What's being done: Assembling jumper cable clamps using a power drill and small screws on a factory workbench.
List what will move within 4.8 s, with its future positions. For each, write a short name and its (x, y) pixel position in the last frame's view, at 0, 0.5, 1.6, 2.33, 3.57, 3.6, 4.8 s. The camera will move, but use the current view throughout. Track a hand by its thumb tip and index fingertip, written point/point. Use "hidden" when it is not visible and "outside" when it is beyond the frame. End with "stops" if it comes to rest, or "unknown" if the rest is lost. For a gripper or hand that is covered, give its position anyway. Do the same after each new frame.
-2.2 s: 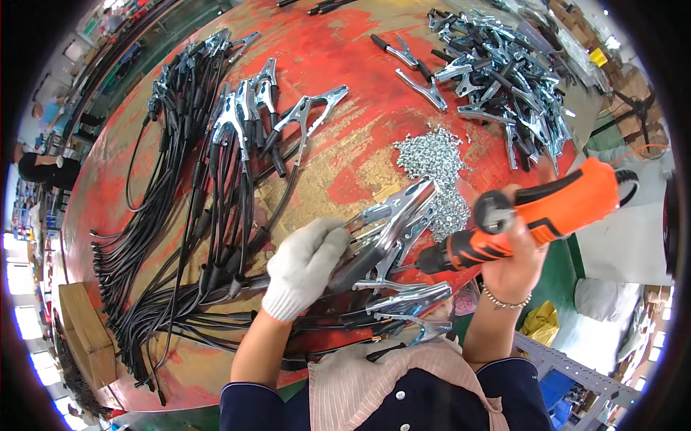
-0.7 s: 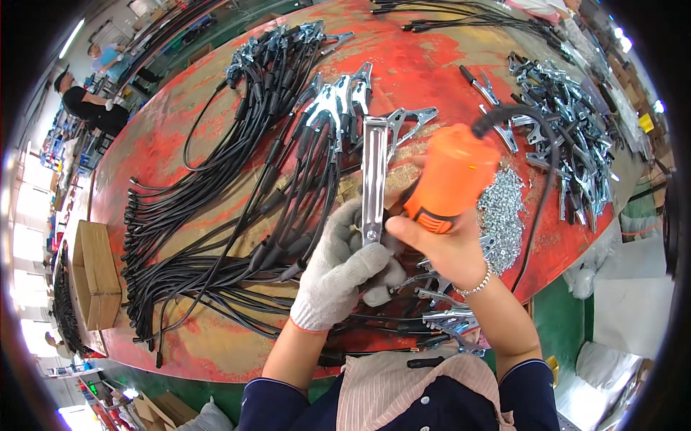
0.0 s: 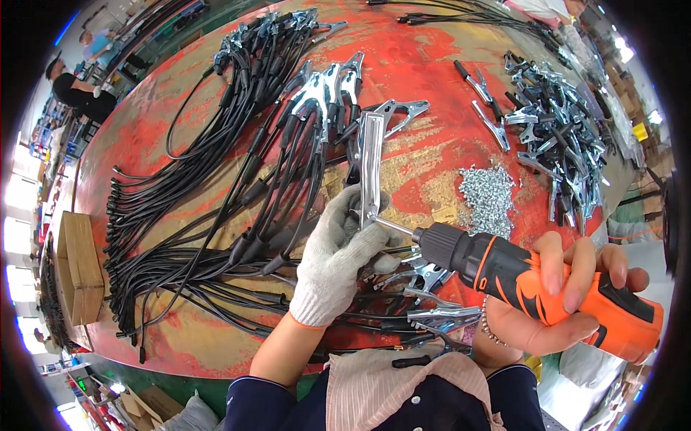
orange and black power drill: (540, 289) (530, 293) (491, 175) (581, 279) (589, 305) (588, 305) (474, 173)
silver clamp with black cable: (370, 170) (353, 162) (220, 131) (358, 123) hidden hidden hidden
silver clamp with black cable: hidden hidden hidden (440, 253) (459, 267) (458, 267) (367, 137)
left hand: (381, 227)/(365, 192) (373, 221)/(351, 186) (305, 203)/(266, 171) (403, 272)/(397, 261) (423, 275)/(417, 264) (423, 278)/(418, 264) (361, 212)/(356, 170)
right hand: (571, 342)/(639, 275) (526, 317)/(633, 287) (422, 203)/(451, 164) (582, 272)/(604, 244) (583, 303)/(612, 265) (583, 305)/(613, 267) (411, 190)/(444, 144)

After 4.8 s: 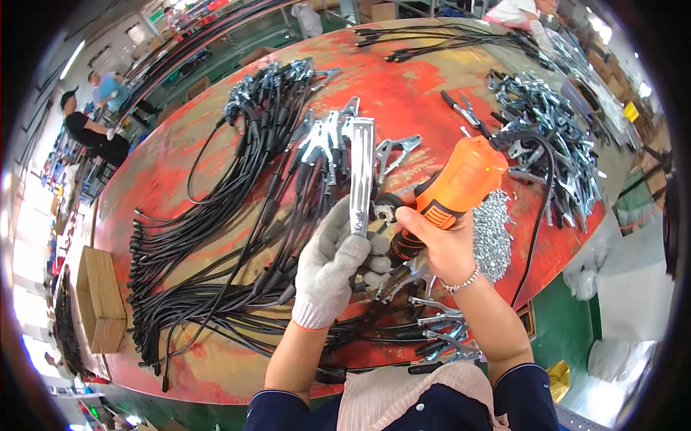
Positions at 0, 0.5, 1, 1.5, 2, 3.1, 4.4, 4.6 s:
orange and black power drill: (451, 194) (441, 192) (551, 279) (533, 285) (514, 290) (444, 205) (568, 248) (570, 249)
silver clamp with black cable: (361, 178) (370, 187) (408, 183) (400, 180) (373, 173) (395, 201) hidden hidden
left hand: (361, 238)/(356, 205) (374, 251)/(376, 210) (394, 240)/(394, 208) (395, 233)/(388, 201) (385, 226)/(369, 193) (384, 250)/(369, 203) (406, 267)/(410, 266) (402, 262)/(404, 252)
right hand: (400, 216)/(424, 174) (386, 232)/(400, 183) (590, 303)/(637, 261) (534, 307)/(623, 260) (516, 308)/(626, 294) (400, 240)/(418, 194) (550, 238)/(567, 222) (549, 242)/(567, 222)

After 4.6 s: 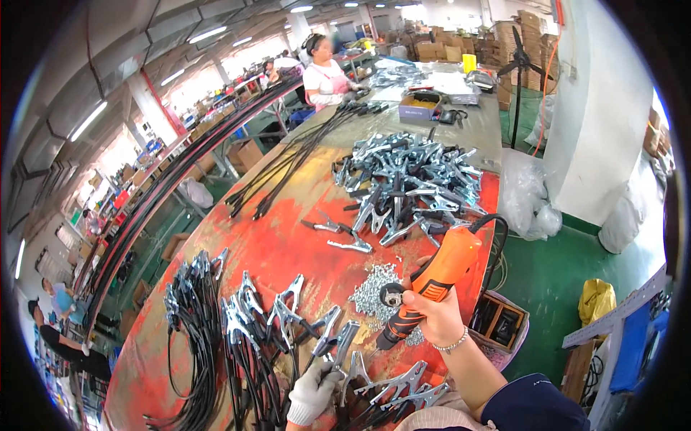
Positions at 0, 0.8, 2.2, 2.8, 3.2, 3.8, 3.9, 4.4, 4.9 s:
orange and black power drill: (435, 280) (291, 327) (325, 374) (317, 371) (316, 370) (305, 354) (295, 357) (349, 303) (419, 297)
silver clamp with black cable: (342, 347) (244, 351) (270, 336) (257, 335) (263, 330) (274, 377) (268, 381) (245, 328) hidden
left hand: (333, 376)/(332, 368) (266, 386)/(256, 364) (288, 366)/(281, 348) (282, 364)/(269, 349) (280, 359)/(267, 349) (301, 398)/(276, 384) (297, 398)/(272, 387) (275, 352)/(242, 344) (287, 366)/(286, 356)
right hand: (405, 298)/(419, 263) (276, 363)/(275, 333) (321, 395)/(352, 339) (299, 375)/(364, 335) (305, 370)/(309, 325) (296, 393)/(284, 360) (289, 392)/(279, 357) (316, 336)/(323, 296) (387, 329)/(395, 288)

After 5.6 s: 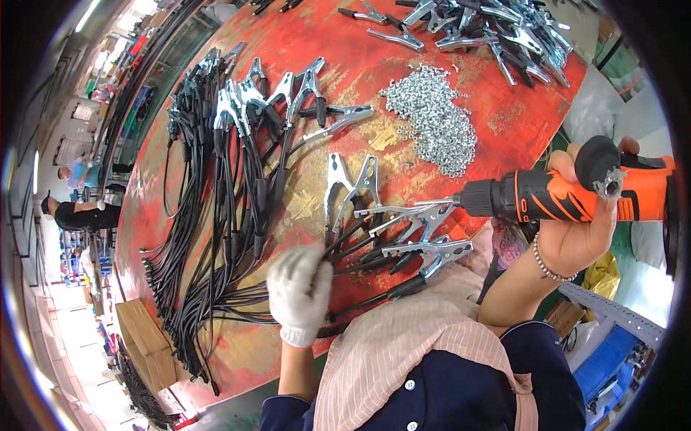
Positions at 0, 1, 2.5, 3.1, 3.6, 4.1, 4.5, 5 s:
orange and black power drill: (567, 194) (542, 198) (395, 113) (371, 124) (347, 165) (395, 149) (433, 227) (423, 238)
silver clamp with black cable: hidden (431, 249) (298, 203) (251, 173) (267, 184) (261, 182) (282, 158) (279, 157)
left hand: (328, 268)/(321, 247) (393, 259)/(396, 225) (315, 278)/(319, 258) (282, 226)/(283, 200) (289, 250)/(273, 201) (285, 243)/(291, 196) (307, 205)/(294, 177) (304, 204)/(291, 176)
right hand: (606, 189)/(611, 139) (593, 198)/(592, 126) (341, 242)/(318, 137) (315, 171)/(332, 122) (296, 218)/(309, 168) (328, 197)/(354, 135) (439, 284)/(596, 164) (415, 313)/(625, 209)

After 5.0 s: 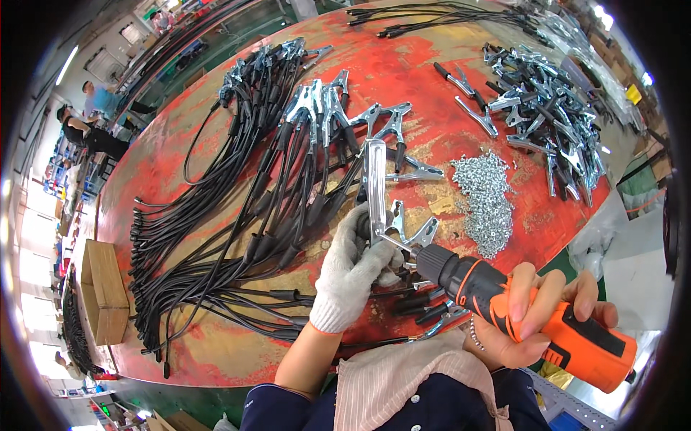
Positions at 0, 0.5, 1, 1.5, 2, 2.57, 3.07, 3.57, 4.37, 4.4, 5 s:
orange and black power drill: (529, 312) (528, 323) (544, 321) (481, 220) (589, 265) (582, 259) (595, 272) (555, 254) (447, 219) (447, 220) (545, 307)
silver clamp with black cable: (376, 191) (390, 193) (407, 173) (443, 216) hidden hidden hidden hidden hidden hidden hidden
silver clamp with black cable: hidden hidden hidden hidden hidden hidden (454, 275) (420, 209) (376, 205) (375, 203) (397, 187)
left hand: (389, 246)/(374, 211) (401, 247)/(384, 212) (388, 226)/(366, 193) (405, 260)/(391, 212) (428, 295)/(440, 267) (417, 294)/(422, 285) (415, 301)/(415, 299) (391, 267)/(389, 252) (379, 277)/(385, 229) (378, 277)/(387, 228) (403, 242)/(388, 212)
right hand: (522, 356)/(619, 316) (500, 353)/(602, 338) (542, 359)/(623, 337) (418, 251)/(442, 208) (571, 262)/(590, 238) (565, 255)/(580, 232) (586, 267)/(603, 250) (510, 265)/(546, 229) (388, 251)/(411, 204) (388, 252)/(412, 204) (545, 337)/(623, 302)

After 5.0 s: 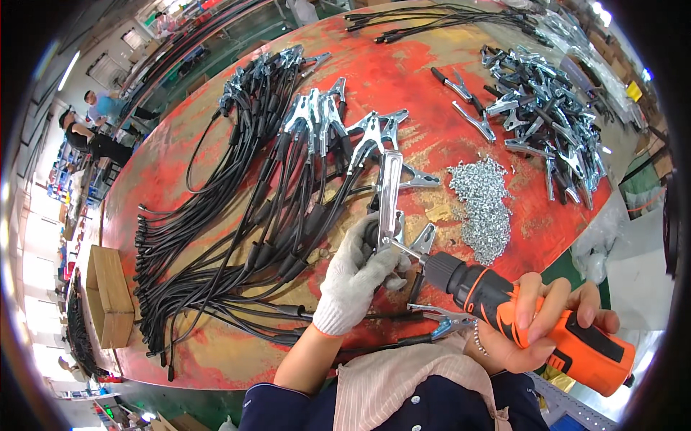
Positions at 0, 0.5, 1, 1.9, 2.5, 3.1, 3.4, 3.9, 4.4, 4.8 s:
orange and black power drill: (531, 320) (528, 316) (517, 324) (477, 242) (548, 256) (584, 274) (500, 249) (532, 229) (475, 226) (492, 229)
silver clamp with black cable: (389, 198) (386, 196) (375, 189) (431, 209) hidden hidden hidden hidden hidden hidden
silver clamp with black cable: hidden hidden hidden hidden hidden (420, 243) (417, 246) (410, 180) (416, 203) (413, 198)
left hand: (395, 252)/(382, 222) (392, 250)/(380, 217) (387, 248)/(368, 213) (385, 258)/(369, 213) (400, 283)/(404, 273) (389, 261)/(382, 251) (412, 272)/(397, 260) (398, 252)/(397, 243) (415, 272)/(411, 224) (413, 270)/(417, 222)
right hand: (529, 351)/(615, 316) (519, 350)/(618, 312) (513, 354)/(602, 331) (401, 268)/(439, 212) (546, 244)/(565, 218) (562, 285)/(580, 239) (454, 267)/(484, 223) (482, 251)/(510, 198) (421, 246)/(446, 207) (430, 248)/(460, 202)

